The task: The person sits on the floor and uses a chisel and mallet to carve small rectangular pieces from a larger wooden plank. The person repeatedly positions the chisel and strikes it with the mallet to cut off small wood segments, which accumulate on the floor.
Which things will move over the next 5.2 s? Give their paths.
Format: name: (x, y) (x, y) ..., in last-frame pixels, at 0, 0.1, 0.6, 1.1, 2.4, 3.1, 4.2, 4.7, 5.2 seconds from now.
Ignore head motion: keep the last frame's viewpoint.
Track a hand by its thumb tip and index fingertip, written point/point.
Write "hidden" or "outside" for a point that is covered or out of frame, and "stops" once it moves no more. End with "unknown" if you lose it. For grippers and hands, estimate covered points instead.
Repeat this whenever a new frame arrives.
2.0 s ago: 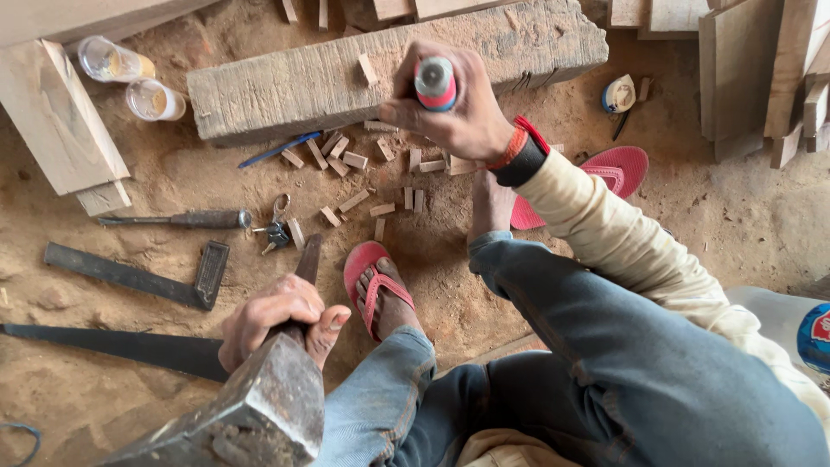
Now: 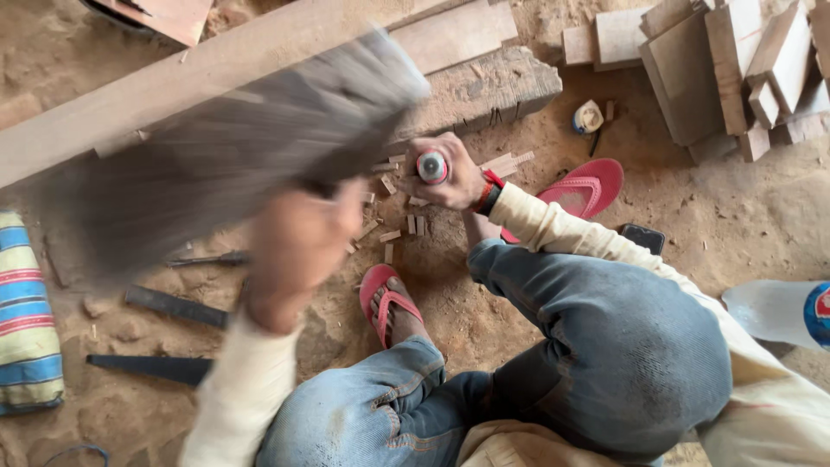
steel adze hammer with wooden handle: (253, 149) (80, 87) (235, 147) (243, 128) (366, 169) (268, 230) (264, 242) (347, 252) (306, 243)
chisel with red and blue handle: (433, 169) (433, 166) (435, 165) (450, 160) (450, 175) (463, 136) (434, 178) (451, 155) (469, 129)
left hand: (348, 190)/(345, 199) (258, 121)/(273, 132) (346, 166)/(346, 159) (352, 168)/(338, 166) (390, 175)/(386, 161) (372, 196)/(362, 206) (373, 199)/(349, 178) (403, 231)/(407, 189) (387, 228)/(377, 198)
right hand: (406, 190)/(413, 175) (407, 187)/(419, 177) (408, 187)/(417, 175) (421, 181)/(426, 160) (432, 190)/(421, 165) (431, 143)/(443, 142) (416, 209)/(418, 182) (426, 236)/(403, 178) (494, 80)/(492, 106)

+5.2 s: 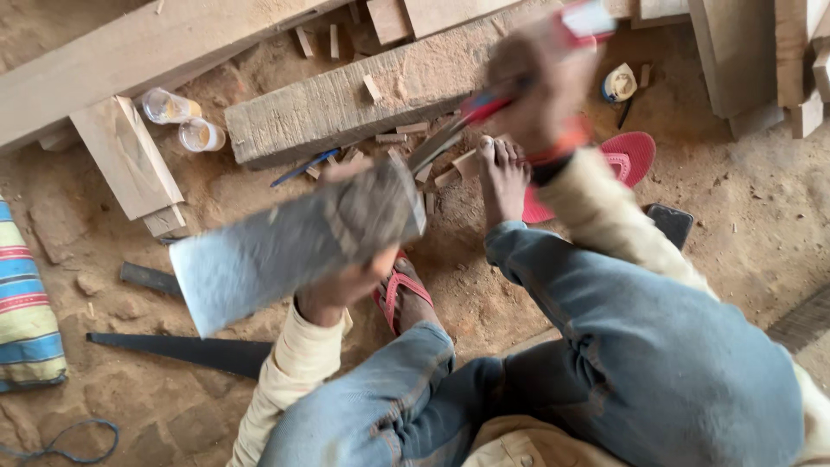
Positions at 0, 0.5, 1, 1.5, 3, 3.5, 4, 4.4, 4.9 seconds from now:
steel adze hammer with wooden handle: (311, 240) (279, 263) (271, 256) (273, 257) (272, 263) (351, 125) (360, 153) (63, 183) (77, 192)
chisel with red and blue handle: (493, 101) (538, 117) (580, 114) (491, 117) (428, 115) (447, 144) (457, 136) (456, 148) (452, 161)
short wooden plank with tenon ends: (472, 161) (490, 153) (515, 103) (524, 147) stops
left hand: (402, 222)/(391, 189) (380, 206)/(360, 216) (361, 192)/(335, 189) (364, 186)/(340, 193) (389, 199)/(360, 193) (391, 171)/(375, 150) (374, 180)/(351, 142) (282, 168)/(271, 170) (335, 222)/(311, 195)
right hand: (526, 44)/(520, 74) (502, 124)/(540, 123) (527, 111)/(517, 83) (477, 181)/(472, 177) (386, 129)/(413, 119) (414, 146)/(426, 106) (421, 151)/(435, 118) (426, 170)/(430, 141) (426, 184)/(433, 167)

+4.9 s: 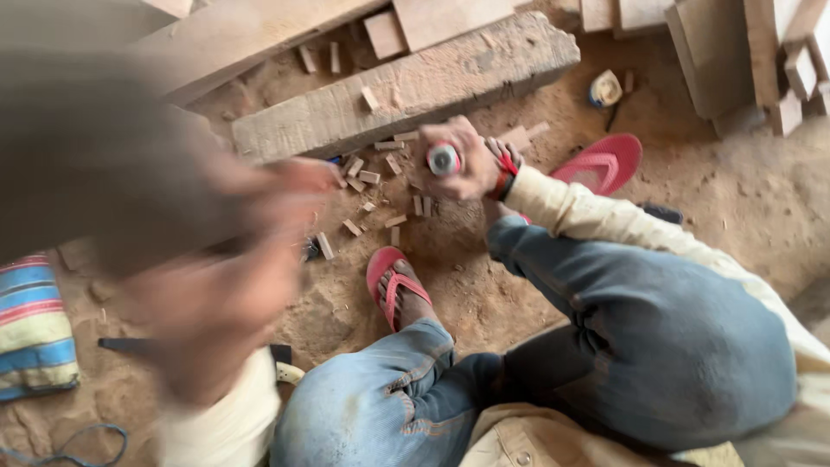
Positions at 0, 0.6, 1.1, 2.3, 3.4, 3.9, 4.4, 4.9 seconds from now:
steel adze hammer with wooden handle: (104, 169) (88, 217) (141, 144) (319, 174) (282, 249) (275, 257) (277, 251) (257, 261)
chisel with red and blue handle: (445, 161) (443, 164) (445, 164) (442, 189) (527, 107) (521, 142) (498, 141) (461, 86)
short wooden plank with tenon ends: (512, 139) (512, 139) (512, 139) (512, 139) (491, 176) (479, 160) (487, 168) (511, 140)
left hand: (330, 203)/(309, 179) (289, 195)/(275, 169) (312, 213)/(304, 223) (377, 191)/(375, 171) (368, 181)/(350, 194) (363, 184)/(347, 198) (363, 182)/(346, 193) (353, 194)/(325, 195)
right hand: (421, 182)/(427, 167) (420, 186)/(429, 171) (420, 186)/(430, 171) (433, 224)/(421, 184) (490, 168)/(474, 154) (466, 201)/(438, 144) (474, 187)/(474, 168) (410, 121)/(413, 88)

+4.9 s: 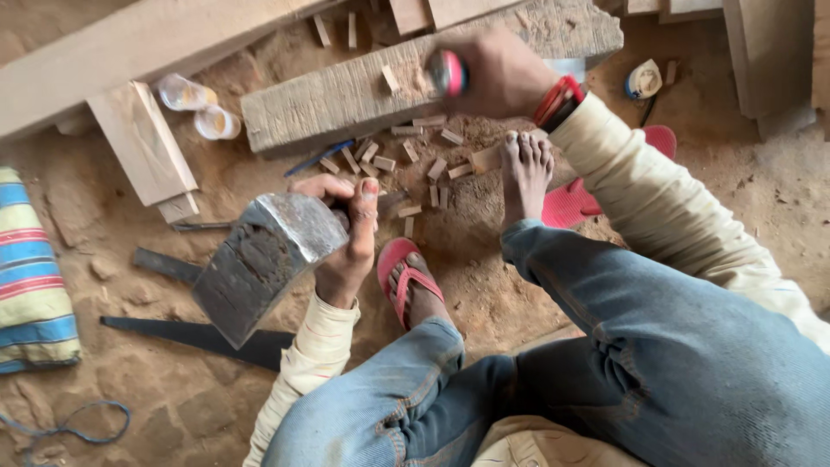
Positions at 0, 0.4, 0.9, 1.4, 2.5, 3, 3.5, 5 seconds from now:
steel adze hammer with wooden handle: (270, 259) (272, 263) (264, 259) (269, 260) (356, 206) (166, 320) (70, 265) (380, 186)
chisel with red and blue handle: (493, 73) (421, 80) (418, 87) (447, 137) (484, 166) (476, 177) (476, 169) (468, 204)
left hand: (372, 190)/(343, 189) (370, 191)/(337, 189) (363, 190)/(330, 187) (374, 206)/(346, 188) (402, 219)/(404, 205) (358, 223)/(339, 183) (293, 189)/(293, 185) (405, 200)/(405, 180)
right hand: (435, 109)/(439, 72) (380, 106)/(400, 87) (376, 114)/(396, 93) (423, 159)/(434, 114) (453, 182)/(449, 148) (452, 198)/(453, 174) (457, 194)/(463, 179) (455, 234)/(438, 203)

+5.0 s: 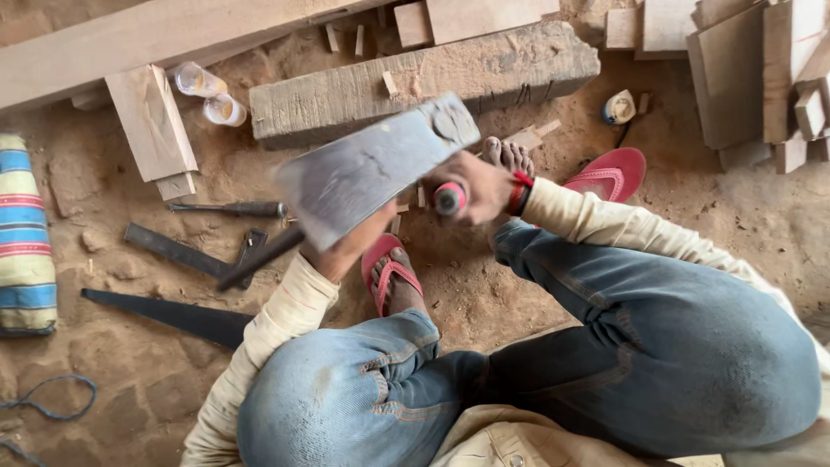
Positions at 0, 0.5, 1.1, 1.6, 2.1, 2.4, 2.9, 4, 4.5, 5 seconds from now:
steel adze hammer with wooden handle: (370, 171) (261, 216) (203, 238) (177, 356) (207, 344) (311, 306) (220, 314) (138, 260) (137, 279) (148, 268)
chisel with red and blue handle: (450, 198) (551, 70) (426, 173) (410, 233) (402, 225) (403, 220) (455, 150) (571, 99) (475, 133) (429, 71)
short wooden plank with tenon ends: (519, 140) (519, 140) (519, 140) (519, 140) (519, 140) (519, 140) hidden (516, 118) (512, 155) (515, 144)
left hand: (392, 188)/(393, 168) (365, 165)/(351, 180) (304, 197)/(278, 186) (248, 337)/(223, 337) (273, 331)/(266, 339) (354, 313)/(346, 332) (290, 306)/(282, 314) (237, 205)/(207, 216) (231, 211)/(206, 227) (241, 211)/(212, 209)
right hand: (436, 225)/(423, 197) (579, 12)/(573, 33) (395, 209)/(365, 186) (367, 286)/(350, 275) (347, 271)/(333, 251) (353, 258)/(338, 235) (411, 177)/(400, 166) (525, 116)/(512, 63) (447, 181)/(442, 179) (392, 70)/(396, 47)

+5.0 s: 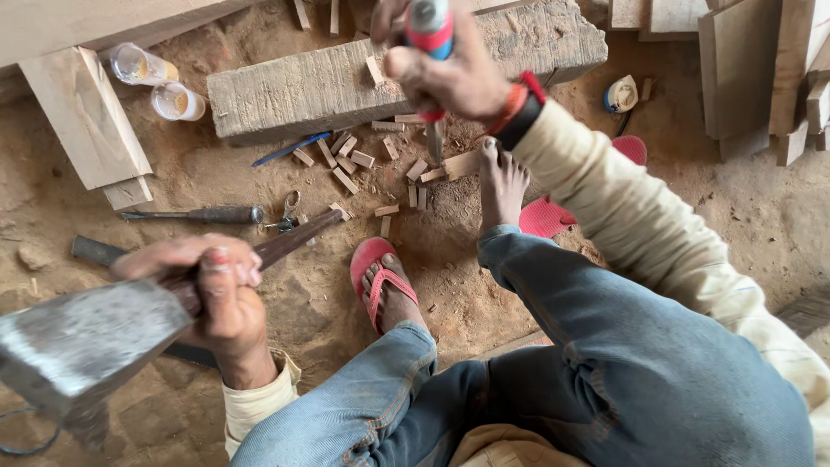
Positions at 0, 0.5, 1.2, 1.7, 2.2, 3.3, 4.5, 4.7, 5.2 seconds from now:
steel adze hammer with wooden handle: (104, 337) (172, 339) (218, 338) (230, 331) (343, 163) (208, 126) (215, 178) (152, 228) (209, 243)
chisel with red and blue handle: (432, 71) (401, 72) (403, 145) (426, 128) (452, 138) (435, 151) (393, 206) (476, 119) (481, 101)
left hand: (215, 250)/(178, 251) (291, 249)/(245, 245) (340, 261)/(307, 248) (363, 255)/(336, 230) (382, 197)/(356, 173) (267, 133)/(233, 69) (335, 184)/(323, 160) (315, 179)/(299, 179) (325, 184)/(299, 190)
right hand: (389, 72)/(391, 40) (355, 96)/(372, 81) (384, 169)/(385, 148) (396, 151)/(408, 134) (422, 162)/(431, 111) (410, 178)/(426, 157) (377, 207)/(388, 194) (451, 90)/(464, 91) (426, 160)/(416, 113)

